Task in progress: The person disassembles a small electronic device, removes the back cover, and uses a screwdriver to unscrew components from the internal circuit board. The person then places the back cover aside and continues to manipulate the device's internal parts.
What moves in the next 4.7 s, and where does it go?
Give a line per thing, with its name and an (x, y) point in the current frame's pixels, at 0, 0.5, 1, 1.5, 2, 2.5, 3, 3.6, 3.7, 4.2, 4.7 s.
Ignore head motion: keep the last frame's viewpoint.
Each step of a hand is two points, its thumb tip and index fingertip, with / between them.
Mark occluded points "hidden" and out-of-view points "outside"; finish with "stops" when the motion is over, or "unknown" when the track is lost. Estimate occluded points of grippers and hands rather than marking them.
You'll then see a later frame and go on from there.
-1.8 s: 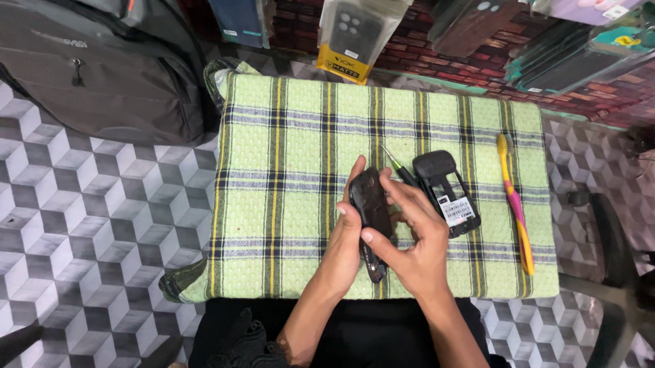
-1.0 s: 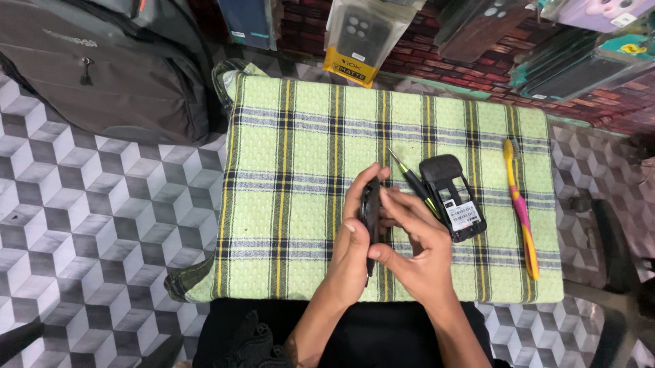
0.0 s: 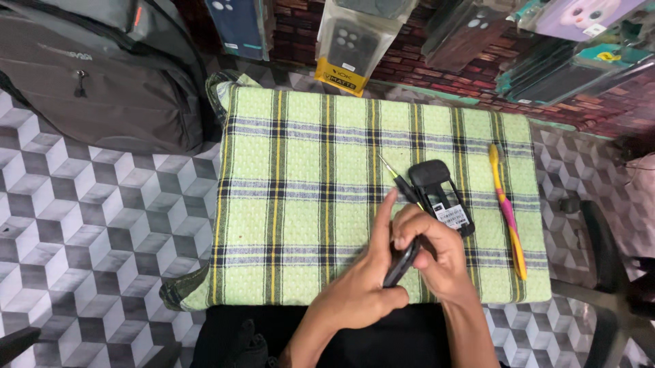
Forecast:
black phone body with blue circuit board: (401, 263) (399, 268) (398, 262) (347, 254) (359, 253) (340, 254) (335, 252) (349, 226) (350, 225) (355, 227) (358, 234)
black phone back cover: (405, 261) (403, 266) (403, 259) (356, 239) (369, 238) (338, 238) (332, 237) (354, 212) (356, 212) (362, 215) (382, 227)
left hand: (398, 296)/(388, 192) (416, 288)/(401, 201) (425, 283)/(403, 194) (337, 212)/(366, 175) (343, 221)/(377, 178) (317, 229)/(345, 188) (316, 232)/(334, 189) (352, 218)/(346, 160) (345, 219)/(347, 161) (335, 205)/(355, 162) (355, 207)/(376, 169)
right hand: (420, 261)/(402, 245) (421, 260)/(400, 250) (422, 258)/(395, 236) (394, 246)/(387, 208) (359, 268)/(379, 202) (405, 259)/(387, 217) (368, 259)/(370, 230) (349, 258)/(366, 197) (355, 248)/(374, 195) (425, 218)/(433, 186) (429, 212)/(437, 183)

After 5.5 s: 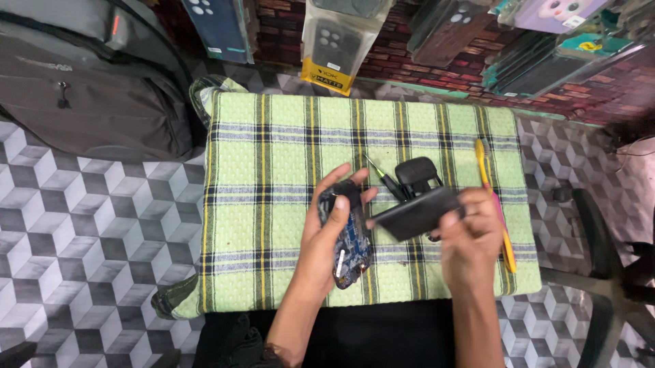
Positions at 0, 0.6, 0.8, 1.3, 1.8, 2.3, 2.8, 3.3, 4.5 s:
black phone body with blue circuit board: (347, 235) (352, 234) (350, 232) (344, 232) (329, 233) (317, 227) (324, 226) (342, 233) (345, 243)
black phone back cover: (418, 214) (492, 184) stops
black phone inner frame with white label: (425, 191) (425, 191) (425, 191) (427, 200) (345, 229) (350, 225) (439, 189) (456, 180) (460, 177)
yellow and pink toothbrush: (497, 205) (514, 206) (520, 204) stops
left hand: (342, 199)/(351, 168) (354, 207)/(368, 182) (350, 205)/(363, 179) (339, 194)/(357, 176) (291, 183)/(328, 168) (262, 185)/(311, 169) (319, 199)/(313, 183) (347, 213)/(339, 189) (353, 217)/(348, 203)
right hand: (443, 212)/(459, 203) (478, 203)/(491, 185) (466, 204)/(485, 186) (413, 214)/(453, 182) (344, 255)/(385, 214) (347, 248)/(381, 212) (423, 206)/(459, 188) (446, 197)/(457, 180) (445, 234)/(452, 230)

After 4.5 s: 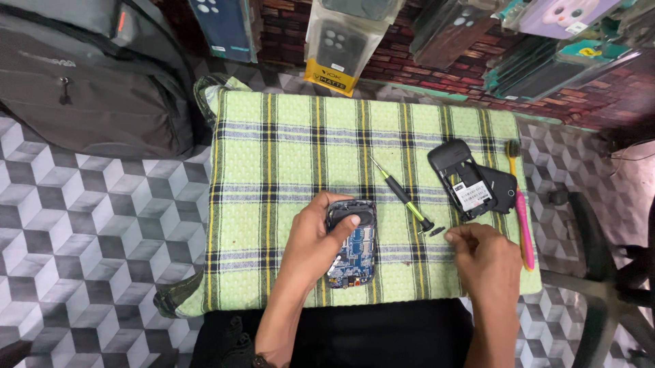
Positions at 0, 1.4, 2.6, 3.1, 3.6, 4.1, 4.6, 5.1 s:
black and green screwdriver: (400, 193) (510, 234) (506, 245) (446, 233) (441, 235) (444, 238) (443, 246) (429, 249)
left hand: (358, 217)/(353, 204) (359, 214)/(354, 202) (359, 213)/(351, 195) (377, 243)/(381, 224) (374, 240)/(374, 232) stops
right hand: (450, 236)/(456, 233) (526, 232)/(537, 225) (521, 236)/(549, 238) (485, 234)/(492, 216) (478, 238)/(488, 223) (483, 239)/(492, 224) (481, 248)/(495, 238) (445, 254)/(483, 237)

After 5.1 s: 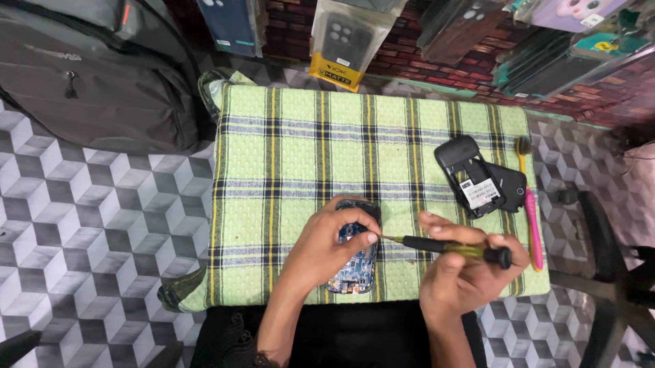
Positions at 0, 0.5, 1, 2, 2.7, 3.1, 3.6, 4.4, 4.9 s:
black phone body with blue circuit board: (355, 247) (357, 246) (367, 254) (366, 255) stops
black and green screwdriver: (435, 246) (449, 238) (449, 239) (421, 235) (416, 225) (413, 221) (416, 229) (412, 220) (418, 225)
left hand: (380, 241)/(377, 231) (371, 225)/(368, 181) (378, 233)/(381, 209) stops
right hand: (451, 252)/(491, 236) (431, 238)/(534, 238) (427, 233)/(503, 256) (408, 231)/(471, 250) (401, 242)/(465, 235) (415, 229)/(455, 230) (395, 234)/(471, 238) (399, 239)/(456, 232) (396, 225)/(461, 227)

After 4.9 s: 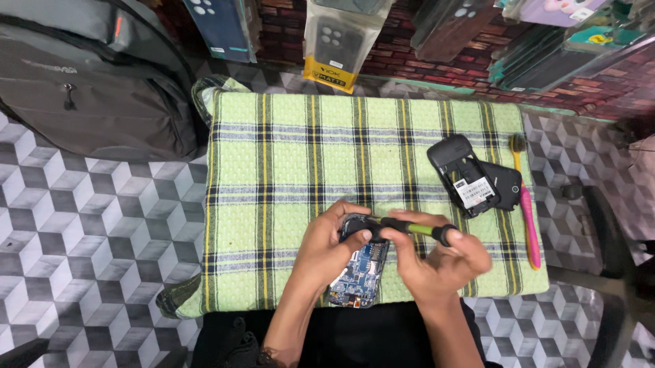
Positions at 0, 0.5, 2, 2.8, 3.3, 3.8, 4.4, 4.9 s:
black and green screwdriver: (405, 226) (404, 222) (450, 220) (469, 210) (469, 221) (447, 215) (445, 215) (433, 235)
left hand: (372, 235)/(370, 214) (371, 234)/(369, 214) (369, 230)/(367, 210) (367, 225)/(366, 206) (381, 233)/(382, 201) (382, 245)/(385, 224) (380, 234)/(380, 229) (379, 236)/(381, 223)
right hand: (385, 226)/(447, 226) (403, 230)/(441, 226) (438, 218)/(518, 232) (456, 210)/(517, 195) (459, 217)/(532, 208) (440, 213)/(511, 200) (437, 212)/(505, 199) (417, 233)/(489, 234)

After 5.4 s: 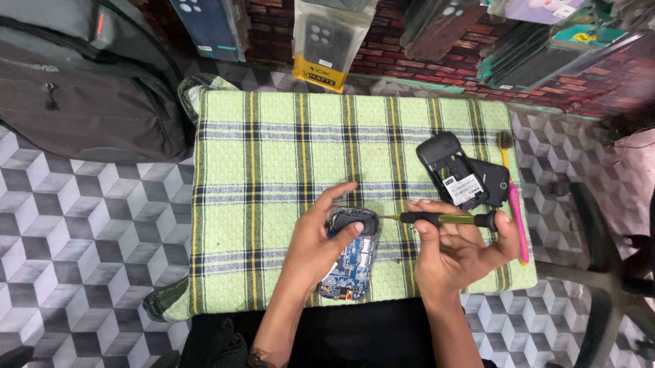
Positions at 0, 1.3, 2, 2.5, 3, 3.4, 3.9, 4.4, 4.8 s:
black and green screwdriver: (434, 218) (437, 223) (421, 199) (391, 212) (389, 215) (381, 221) (403, 218) (409, 217) (411, 218)
left hand: (363, 229)/(356, 184) (372, 230)/(374, 223) (361, 229)/(361, 203) (359, 230)/(362, 207) (358, 231)/(361, 208) (359, 231)/(362, 209) (358, 227)/(353, 193) (351, 210)/(357, 213) (351, 211)/(359, 214)
right hand: (422, 215)/(488, 211) (424, 221)/(501, 216) (410, 197)/(481, 190) (378, 213)/(442, 202) (376, 216)/(439, 211) (368, 222)/(426, 222) (390, 216)/(460, 221) (401, 213)/(479, 219) (401, 213)/(478, 216)

